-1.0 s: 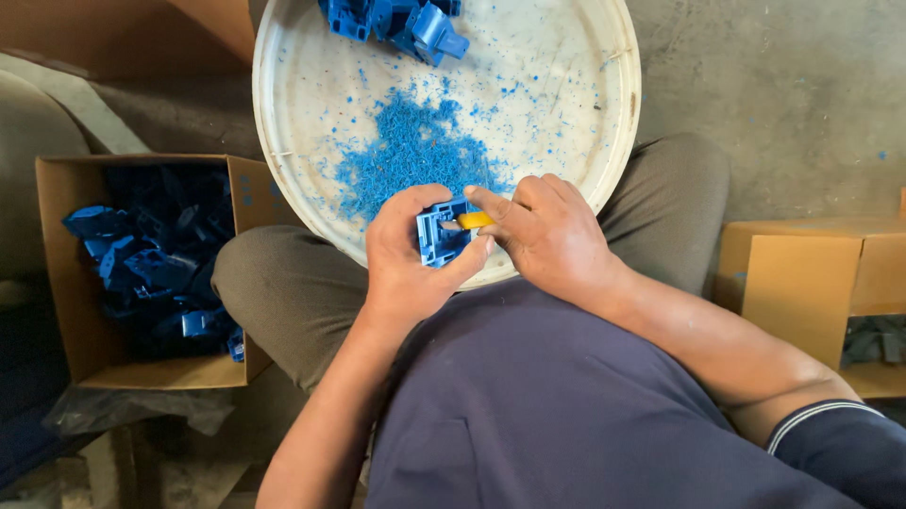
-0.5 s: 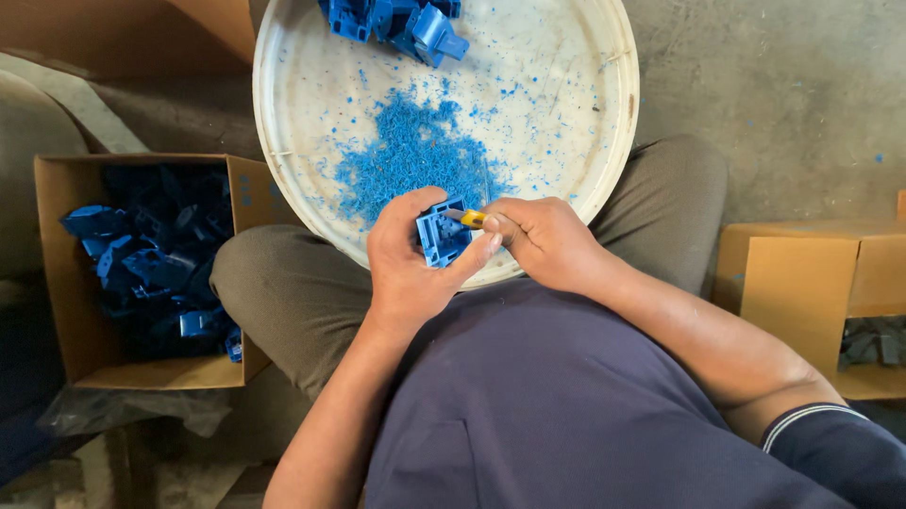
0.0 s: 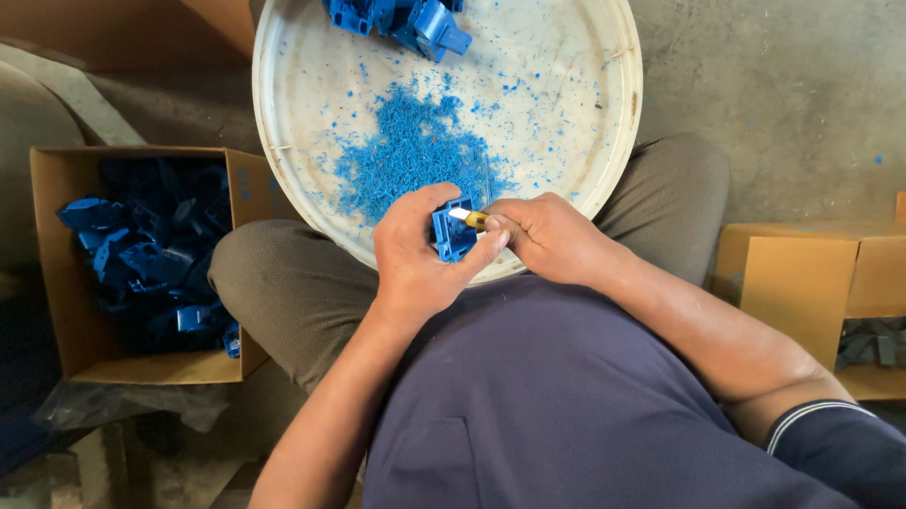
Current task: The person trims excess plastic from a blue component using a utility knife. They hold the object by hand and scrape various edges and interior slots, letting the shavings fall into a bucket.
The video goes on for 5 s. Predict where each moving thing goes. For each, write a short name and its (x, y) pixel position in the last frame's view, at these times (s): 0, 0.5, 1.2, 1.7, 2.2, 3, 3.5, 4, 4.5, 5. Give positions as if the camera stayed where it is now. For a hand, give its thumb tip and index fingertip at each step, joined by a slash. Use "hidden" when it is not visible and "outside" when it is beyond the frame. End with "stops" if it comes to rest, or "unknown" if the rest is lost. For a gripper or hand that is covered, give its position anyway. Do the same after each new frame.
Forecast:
blue plastic component: (453, 230) (439, 211) (445, 221) (447, 225) (452, 231) (440, 223) (443, 229) (446, 233) (442, 227) (450, 233)
yellow utility knife: (476, 219) (482, 204) (482, 215) (475, 229) (472, 233) (472, 241) (478, 238) (477, 239) (476, 226) (482, 233)
left hand: (500, 233)/(455, 194) (492, 224)/(448, 183) (494, 235)/(449, 186) (481, 251)/(465, 199) (484, 250)/(471, 202) (477, 259)/(462, 207) (480, 267)/(464, 214) (485, 266)/(466, 212) (490, 255)/(459, 204) (490, 264)/(463, 206)
right hand: (490, 224)/(481, 227) (493, 218)/(481, 197) (504, 225)/(484, 202) (486, 234)/(486, 234) (488, 236)/(480, 235) (488, 252)/(484, 234) (486, 256)/(482, 222) (485, 255)/(483, 226) (490, 245)/(481, 214) (491, 242)/(489, 226)

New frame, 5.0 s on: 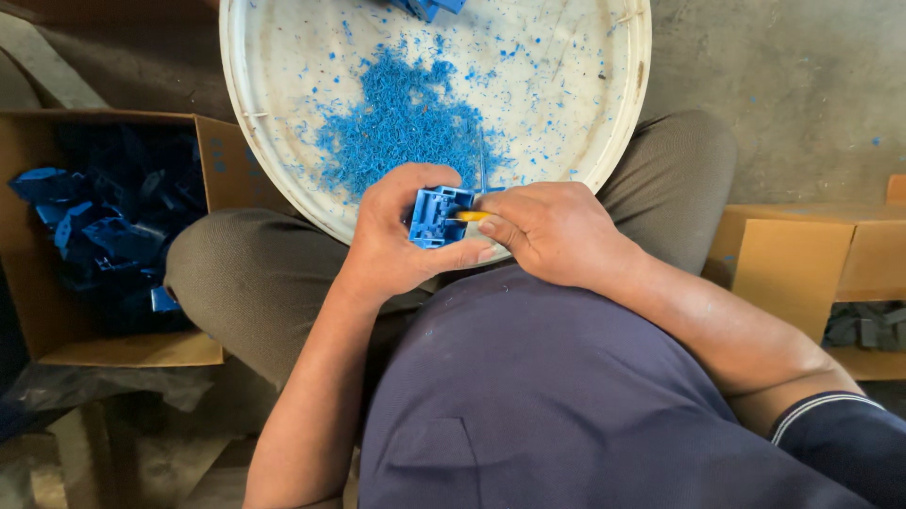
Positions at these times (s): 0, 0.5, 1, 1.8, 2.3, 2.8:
left hand: (484, 250)/(455, 186) (484, 253)/(458, 192) (484, 258)/(459, 198) (488, 252)/(458, 200) (482, 256)/(452, 187) (486, 260)/(463, 203)
right hand: (485, 226)/(481, 208) (482, 235)/(481, 220) (481, 237)/(482, 220) (483, 225)/(489, 215) (489, 226)/(493, 222) (485, 228)/(496, 220)

